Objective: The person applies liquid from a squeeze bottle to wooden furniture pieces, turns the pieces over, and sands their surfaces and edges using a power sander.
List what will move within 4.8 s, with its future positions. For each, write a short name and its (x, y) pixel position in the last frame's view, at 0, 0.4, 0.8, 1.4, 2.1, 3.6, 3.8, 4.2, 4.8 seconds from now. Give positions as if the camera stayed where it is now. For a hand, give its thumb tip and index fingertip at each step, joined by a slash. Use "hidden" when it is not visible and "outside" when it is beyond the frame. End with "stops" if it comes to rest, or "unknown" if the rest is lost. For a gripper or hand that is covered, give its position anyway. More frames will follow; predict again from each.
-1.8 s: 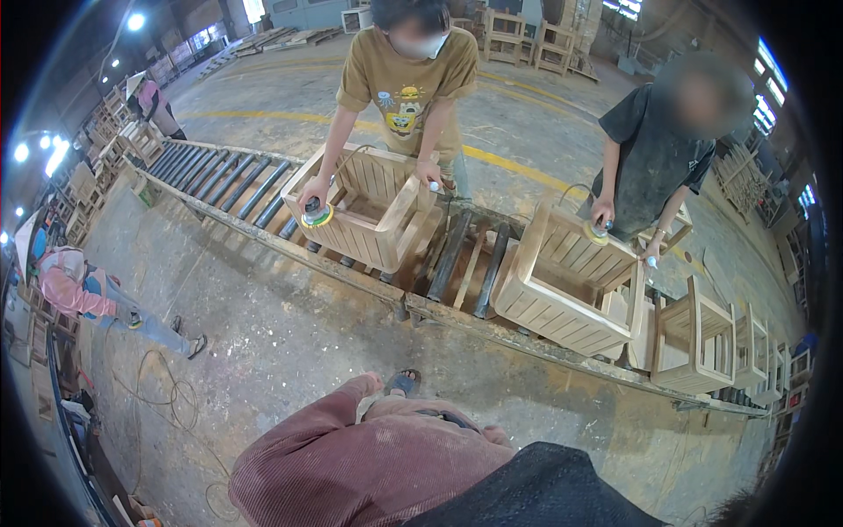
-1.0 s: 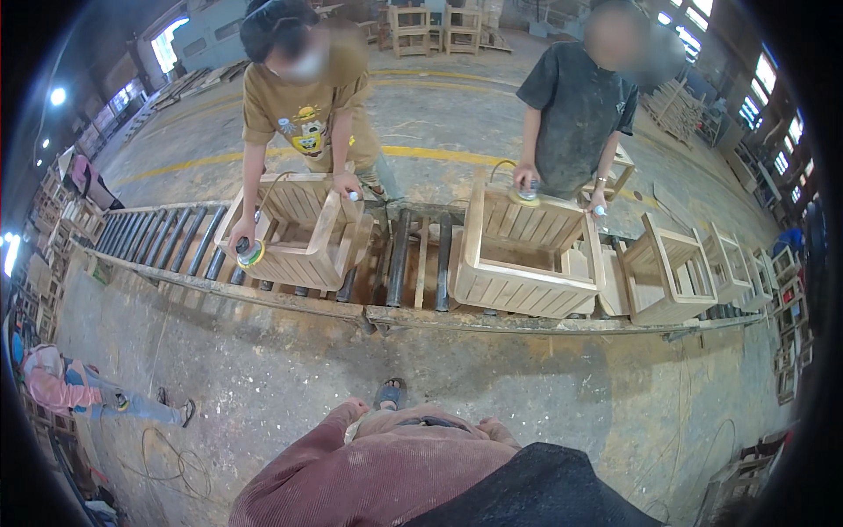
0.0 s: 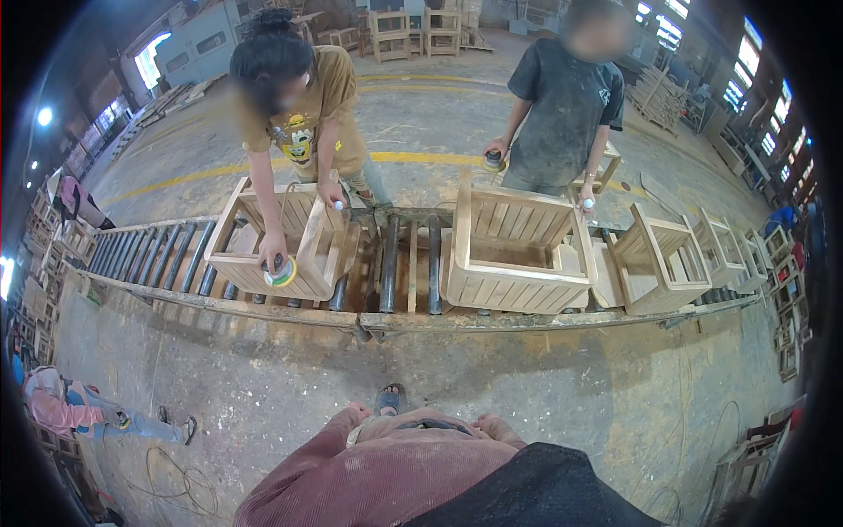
left hand: (372, 414)/(367, 414) (373, 414)/(369, 413) (401, 407)/(402, 404) (521, 486)/(521, 495) (488, 464)/(490, 464) (511, 453)/(511, 450) (521, 448)/(520, 449) (543, 464)/(549, 465) (531, 300)/(535, 290)
right hand: (468, 426)/(476, 422) (467, 434)/(469, 431) (466, 423)/(469, 425) outside unknown

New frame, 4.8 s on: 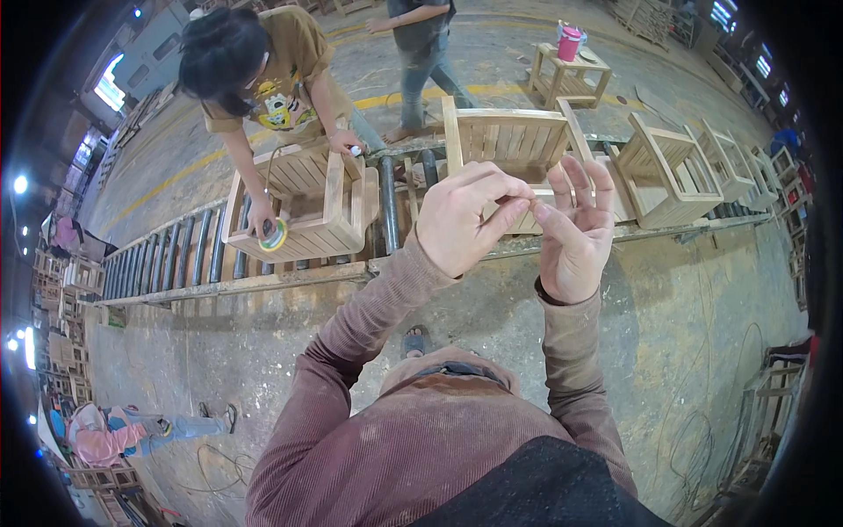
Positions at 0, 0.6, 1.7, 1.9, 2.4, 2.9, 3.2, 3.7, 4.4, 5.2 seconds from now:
left hand: (520, 204)/(523, 193) (461, 273)/(461, 267) (370, 393)/(368, 392) (380, 380)/(377, 380) (389, 354)/(389, 357) (384, 368)/(384, 369) (389, 359)/(389, 360) (384, 370)/(383, 371) stops
right hand: (542, 211)/(586, 161) (476, 279)/(491, 247) (510, 369)/(516, 362) (506, 357)/(512, 350) (491, 347)/(496, 338) (499, 352)/(505, 348) (490, 346)/(494, 337) (499, 355)/(504, 347) stops

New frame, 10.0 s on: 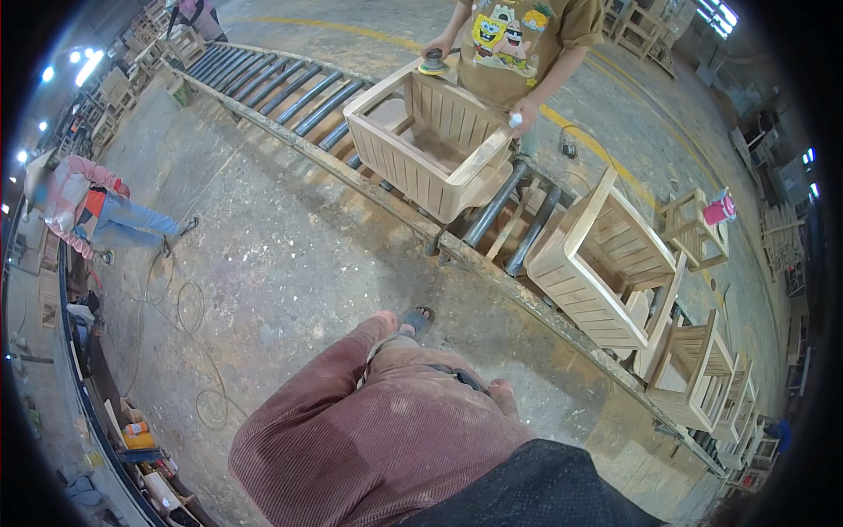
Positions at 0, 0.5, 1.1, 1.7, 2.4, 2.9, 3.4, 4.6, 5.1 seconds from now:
left hand: (394, 327)/(394, 327) (393, 326)/(393, 327) (395, 326)/(394, 326) (394, 326)/(394, 326) (393, 325)/(394, 326) (194, 90)/(176, 82) (87, 335)/(50, 356) unknown
right hand: (484, 389)/(492, 384) (486, 389)/(491, 383) (483, 390)/(490, 385) (482, 390)/(490, 384) (482, 389)/(490, 381) (483, 354)/(491, 349) (456, 295)/(461, 296) (486, 313)/(488, 314) (473, 293)/(477, 289)

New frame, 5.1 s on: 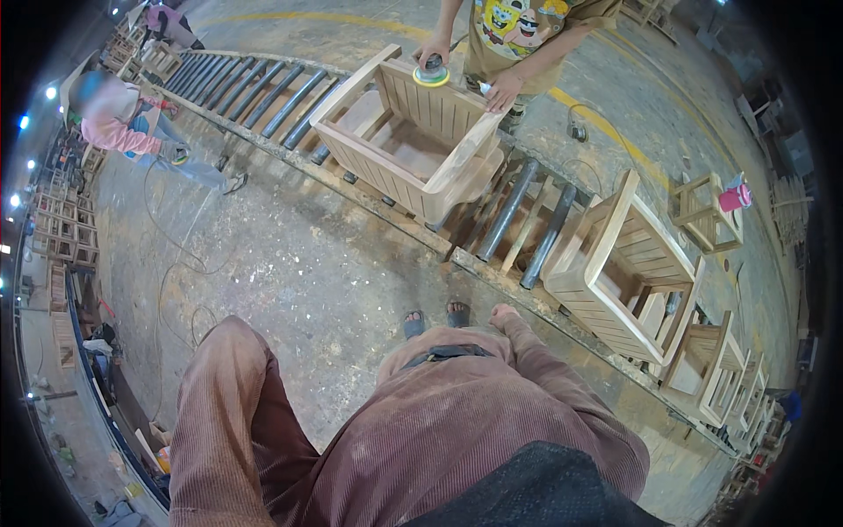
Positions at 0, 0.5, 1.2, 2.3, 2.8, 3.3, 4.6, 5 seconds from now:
right hand: (490, 322)/(493, 316) (490, 324)/(493, 319) (489, 318)/(490, 314) (486, 320)/(490, 315) (486, 321)/(489, 316) (487, 319)/(489, 314) (478, 307)/(478, 302) (452, 315)/(455, 305)

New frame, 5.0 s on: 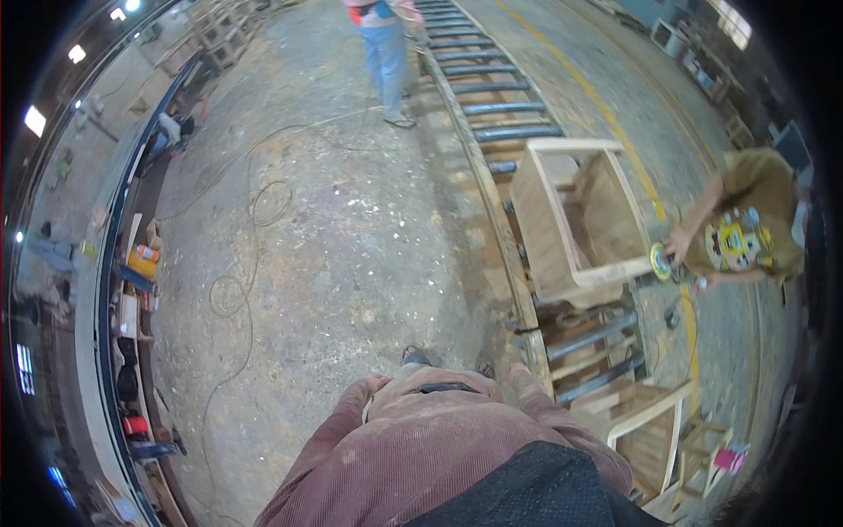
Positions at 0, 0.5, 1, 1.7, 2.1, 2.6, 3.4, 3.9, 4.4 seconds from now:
left hand: (393, 377)/(389, 381) (347, 359)/(343, 360) (303, 242)/(306, 256) (251, 131)/(250, 138) (243, 106)/(248, 118) (244, 58)/(244, 62) (250, 24)/(251, 26) outside outside
right hand: (503, 379)/(509, 373) (463, 311)/(463, 309) (378, 185)/(381, 186) (320, 133)/(324, 135) (290, 80)/(292, 80) (286, 55)/(291, 56) (277, 17)/(280, 16) (311, 15)/(314, 17) outside

